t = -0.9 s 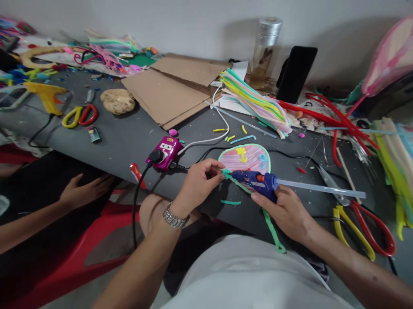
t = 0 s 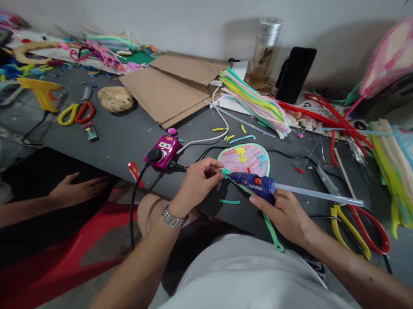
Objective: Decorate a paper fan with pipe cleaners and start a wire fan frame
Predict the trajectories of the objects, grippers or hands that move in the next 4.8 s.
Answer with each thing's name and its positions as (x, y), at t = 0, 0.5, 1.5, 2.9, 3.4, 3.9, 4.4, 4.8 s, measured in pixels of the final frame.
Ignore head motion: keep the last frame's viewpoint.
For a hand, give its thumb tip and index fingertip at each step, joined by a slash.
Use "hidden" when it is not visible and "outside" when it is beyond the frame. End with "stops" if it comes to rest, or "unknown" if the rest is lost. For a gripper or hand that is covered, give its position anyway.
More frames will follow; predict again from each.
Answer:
blue hot glue gun: (258, 184) (260, 182) (261, 168) (258, 166) (258, 168) stops
right hand: (251, 196)/(263, 211) (251, 193)/(255, 201) (255, 180)/(272, 194) (252, 178)/(267, 190) (252, 181)/(268, 193) (254, 182)/(269, 191) (252, 180)/(269, 191) (254, 182)/(272, 194)

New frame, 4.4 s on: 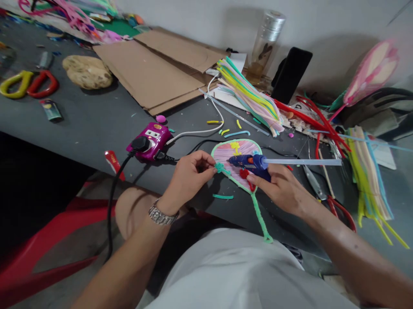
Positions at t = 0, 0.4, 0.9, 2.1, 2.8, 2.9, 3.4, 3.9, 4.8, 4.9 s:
blue hot glue gun: (254, 163) (255, 165) (256, 166) (258, 172) (257, 171) (259, 173) (256, 168) (252, 164) stops
right hand: (247, 176)/(262, 186) (249, 177)/(265, 189) (249, 179)/(266, 191) (253, 182)/(260, 191) (253, 184)/(266, 194) (255, 185)/(264, 192) (250, 180)/(267, 191) (247, 177)/(263, 186) stops

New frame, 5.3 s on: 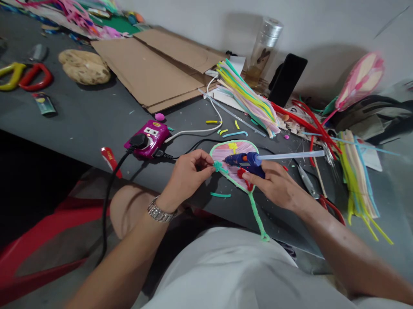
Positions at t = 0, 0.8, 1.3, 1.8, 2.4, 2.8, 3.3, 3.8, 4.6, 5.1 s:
blue hot glue gun: (248, 160) (251, 160) (251, 159) (245, 159) (252, 164) (306, 151) hidden hidden (383, 203) (383, 203)
teal pipe cleaner flower: (218, 167) (218, 167) (218, 167) (219, 166) (219, 166) (220, 167) (221, 167) (221, 167) (225, 172) (231, 160)
right hand: (242, 173)/(258, 182) (247, 172)/(262, 181) (245, 172)/(261, 188) (242, 170)/(250, 177) (249, 176)/(267, 187) (306, 163)/(303, 166) unknown

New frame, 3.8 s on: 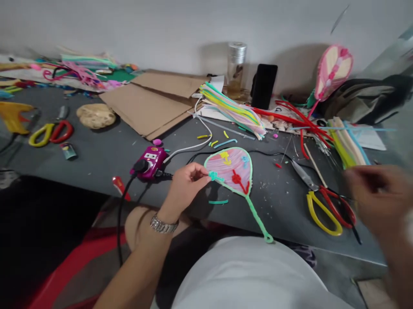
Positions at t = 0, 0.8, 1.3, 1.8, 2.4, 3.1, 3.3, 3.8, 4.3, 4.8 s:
teal pipe cleaner flower: (214, 176) (217, 180) (221, 168) (216, 169) (219, 168) (219, 166) (219, 167) (218, 169) (220, 172) (220, 174)
left hand: (212, 178)/(207, 177) (216, 182)/(209, 179) (207, 167)/(208, 167) (213, 172)/(220, 165) (212, 171)/(218, 166) (211, 166)/(217, 163) (206, 164)/(212, 161) (210, 168)/(216, 168) (213, 170)/(222, 171) (216, 172)/(220, 175)
right hand: (346, 174)/(348, 175) (230, 185)/(231, 191) (230, 173)/(237, 176) (224, 176)/(232, 177) (226, 174)/(228, 174) (227, 170)/(224, 173) (226, 171)/(224, 176) (227, 175)/(226, 181) (225, 177)/(227, 183) (227, 177)/(230, 182)

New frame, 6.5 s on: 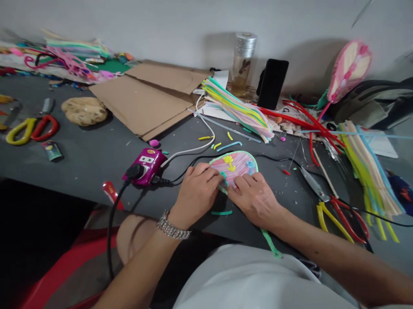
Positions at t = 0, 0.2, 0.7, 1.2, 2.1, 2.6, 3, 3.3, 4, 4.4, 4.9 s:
left hand: (217, 181)/(223, 181) (218, 182)/(224, 182) (219, 183)/(224, 181) (225, 180)/(223, 182) (222, 182)/(224, 181) (225, 182)/(224, 182) (226, 183)/(224, 181) (226, 184)/(224, 181) (215, 181)/(222, 177) (219, 184)/(227, 180) (214, 189)/(226, 180)
right hand: (234, 190)/(232, 189) (234, 190)/(231, 189) (233, 190)/(231, 189) (236, 189)/(233, 190) (234, 190)/(231, 190) (252, 180)/(244, 181) (241, 186)/(235, 186) (241, 185)/(234, 184) (238, 186)/(230, 186) (266, 171)/(251, 167) (357, 211)/(344, 206)

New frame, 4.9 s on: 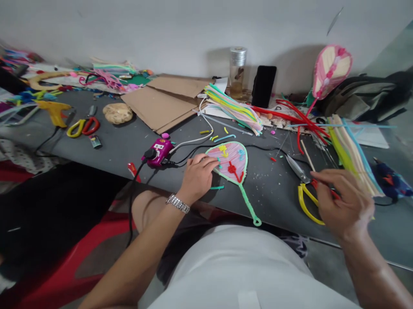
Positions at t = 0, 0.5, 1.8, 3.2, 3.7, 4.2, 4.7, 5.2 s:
blue hot glue gun: (392, 182) (392, 182) (392, 182) (392, 182) (348, 177) (307, 172) (270, 167) (257, 169)
right hand: (321, 182)/(310, 178) (323, 206)/(315, 201) (319, 205)/(312, 203) outside unknown

